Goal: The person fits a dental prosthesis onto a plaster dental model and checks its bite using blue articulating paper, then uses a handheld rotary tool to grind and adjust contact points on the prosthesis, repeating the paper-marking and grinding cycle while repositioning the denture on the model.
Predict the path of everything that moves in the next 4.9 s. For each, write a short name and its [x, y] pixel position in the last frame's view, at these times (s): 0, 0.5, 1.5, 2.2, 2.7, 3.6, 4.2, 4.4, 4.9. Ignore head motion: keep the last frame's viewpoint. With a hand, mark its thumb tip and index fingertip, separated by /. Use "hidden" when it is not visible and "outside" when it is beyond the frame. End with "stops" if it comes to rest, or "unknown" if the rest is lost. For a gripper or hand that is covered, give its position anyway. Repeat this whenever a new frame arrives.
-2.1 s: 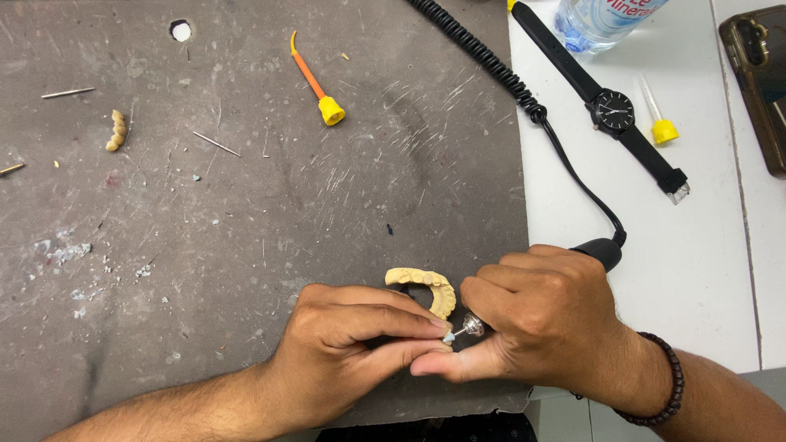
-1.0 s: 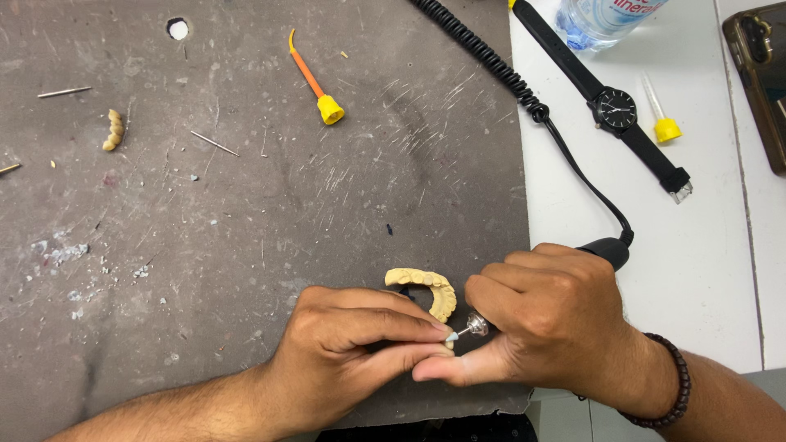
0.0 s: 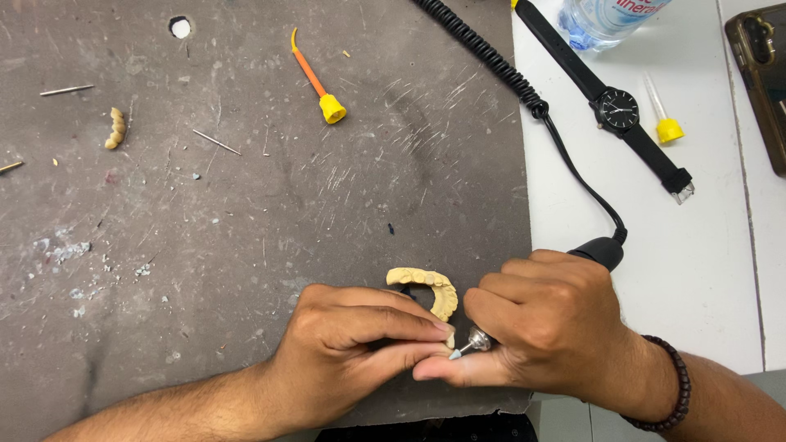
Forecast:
black handheld rotary tool: [543, 292] [545, 190] [542, 177] stops
small ivory dental prosthesis: [451, 338] [440, 304] [447, 190] [440, 254] [427, 265] [426, 268] [437, 271] stops
left hand: [435, 351]/[437, 334] [422, 314]/[432, 293] [432, 188]/[435, 172] [406, 192]/[409, 171] [406, 199]/[410, 179] [413, 212]/[413, 193] [420, 287]/[418, 279] [419, 292]/[421, 281] [416, 290]/[413, 279]
right hand: [424, 382]/[505, 332] [478, 197]/[474, 164] [447, 210]/[455, 188] [441, 271]/[449, 248] [432, 287]/[430, 265] [434, 292]/[431, 273] [447, 296]/[453, 272] [446, 294]/[452, 273] [441, 285]/[445, 266]

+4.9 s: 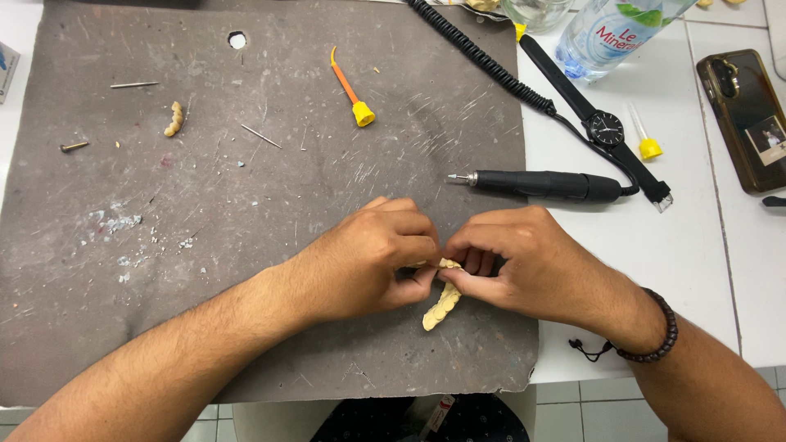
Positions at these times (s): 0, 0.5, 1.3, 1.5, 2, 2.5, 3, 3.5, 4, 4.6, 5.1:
small ivory dental prosthesis: [443, 264] [444, 264] [439, 263] [442, 262] [443, 264] [439, 261] [442, 252] [445, 242] [449, 230] [451, 231] [456, 227]
yellow plaster dental arch model: [452, 281] [452, 282] [453, 280] [453, 280] [453, 280] [456, 271] [453, 276] [462, 230] [466, 225] [465, 233] [488, 243]
left hand: [425, 281]/[422, 270] [421, 284]/[417, 275] [418, 279]/[428, 268] [418, 278]/[428, 267] [416, 281]/[432, 267] [419, 280]/[422, 261] [422, 277]/[417, 240] [431, 239]/[415, 225] [433, 238]/[444, 205] [438, 243]/[440, 204] [436, 244]/[436, 219]
right hand: [447, 278]/[452, 262] [444, 281]/[449, 264] [445, 279]/[450, 261] [449, 275]/[451, 260] [447, 274]/[451, 264] [447, 280]/[450, 253] [438, 274]/[443, 262] [461, 265]/[449, 209] [456, 257]/[464, 208] [464, 276]/[461, 212] [505, 250]/[473, 217]

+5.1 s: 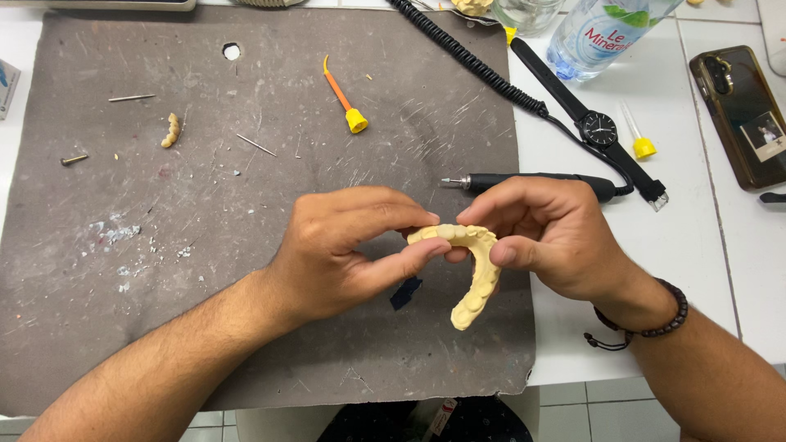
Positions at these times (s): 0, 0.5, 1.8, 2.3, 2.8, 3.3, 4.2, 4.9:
small ivory dental prosthesis: [451, 231] [455, 227] hidden [473, 212] [458, 222] [451, 223] hidden hidden
yellow plaster dental arch model: [480, 247] [489, 241] [479, 258] [476, 215] [455, 229] [446, 228] [420, 252] [395, 254]
dark blue articulating paper: [405, 292] [405, 292] [405, 292] [405, 292] [405, 292] [405, 292] [454, 235] [447, 233]
left hand: [431, 248]/[431, 224] [436, 263]/[452, 216] [434, 246]/[455, 232] [432, 277]/[455, 221] [427, 252]/[443, 205] [424, 242]/[437, 209] [406, 273]/[434, 230] [427, 250]/[425, 211]
right hand: [500, 253]/[469, 220] [518, 225]/[480, 223] [487, 285]/[480, 231] [467, 242]/[473, 160] [473, 238]/[494, 202] [460, 243]/[485, 206] [477, 234]/[478, 221] [471, 240]/[473, 226]

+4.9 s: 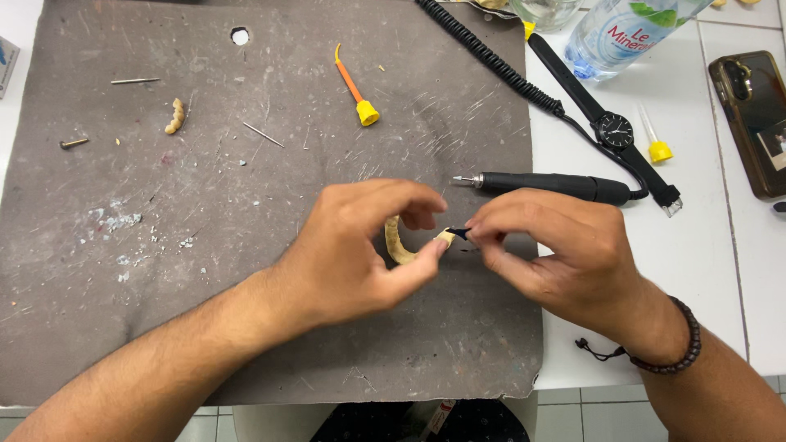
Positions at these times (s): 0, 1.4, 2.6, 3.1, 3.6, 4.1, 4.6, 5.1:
yellow plaster dental arch model: [402, 252] [413, 262] [428, 246] [426, 248] [391, 252] [403, 239] [410, 224] [423, 223]
dark blue articulating paper: [459, 232] [447, 244] [435, 245] [451, 250] [459, 254] [465, 235] [462, 226] [466, 203]
left hand: [435, 248]/[433, 209] [415, 229]/[408, 218] [446, 274]/[441, 269] [434, 283]/[436, 268] [413, 266]/[414, 257] [407, 270]/[420, 239] [417, 253]/[428, 230] [418, 239]/[434, 212]
right hand: [479, 240]/[482, 226] [463, 255]/[471, 242] [462, 263]/[471, 250] [480, 232]/[467, 221] [444, 255]/[436, 240] [448, 237]/[439, 225] [454, 229]/[444, 218] [463, 217]/[455, 210]

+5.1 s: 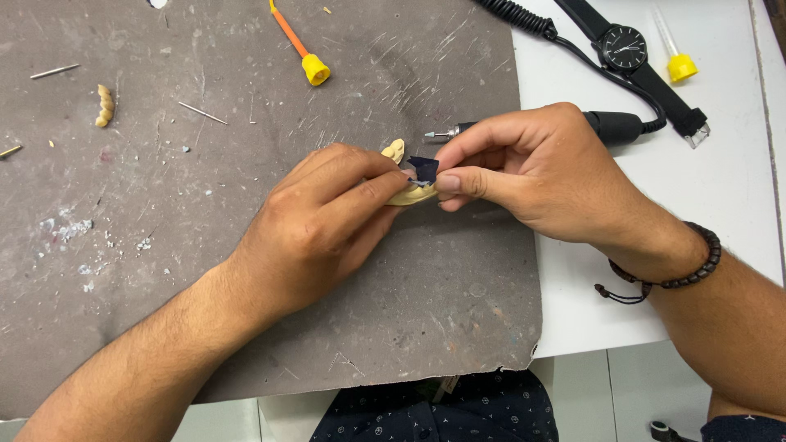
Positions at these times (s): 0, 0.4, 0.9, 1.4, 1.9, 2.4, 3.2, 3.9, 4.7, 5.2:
yellow plaster dental arch model: [403, 192] [390, 191] [380, 191] [379, 190] [376, 198] [373, 194] [374, 195] [372, 194] [372, 169] [372, 169]
dark blue articulating paper: [422, 169] [436, 197] [438, 201] [433, 207] [421, 220] [420, 221] [427, 216] [425, 217] [425, 230] [425, 230]
left hand: [399, 210]/[409, 179] [409, 222]/[414, 205] [413, 239]/[411, 214] [411, 225]/[410, 208] [404, 230]/[406, 212] [404, 230]/[402, 209] [407, 226]/[405, 210] [406, 227]/[405, 211] [400, 218]/[414, 187] [407, 224]/[415, 196]
right hand: [448, 179]/[440, 172] [448, 180]/[438, 171] [434, 214]/[433, 186] [443, 217]/[422, 185] [428, 219]/[419, 196] [429, 220]/[423, 197] [431, 218]/[422, 194] [430, 222]/[419, 198] [425, 221]/[421, 203] [437, 219]/[423, 206]

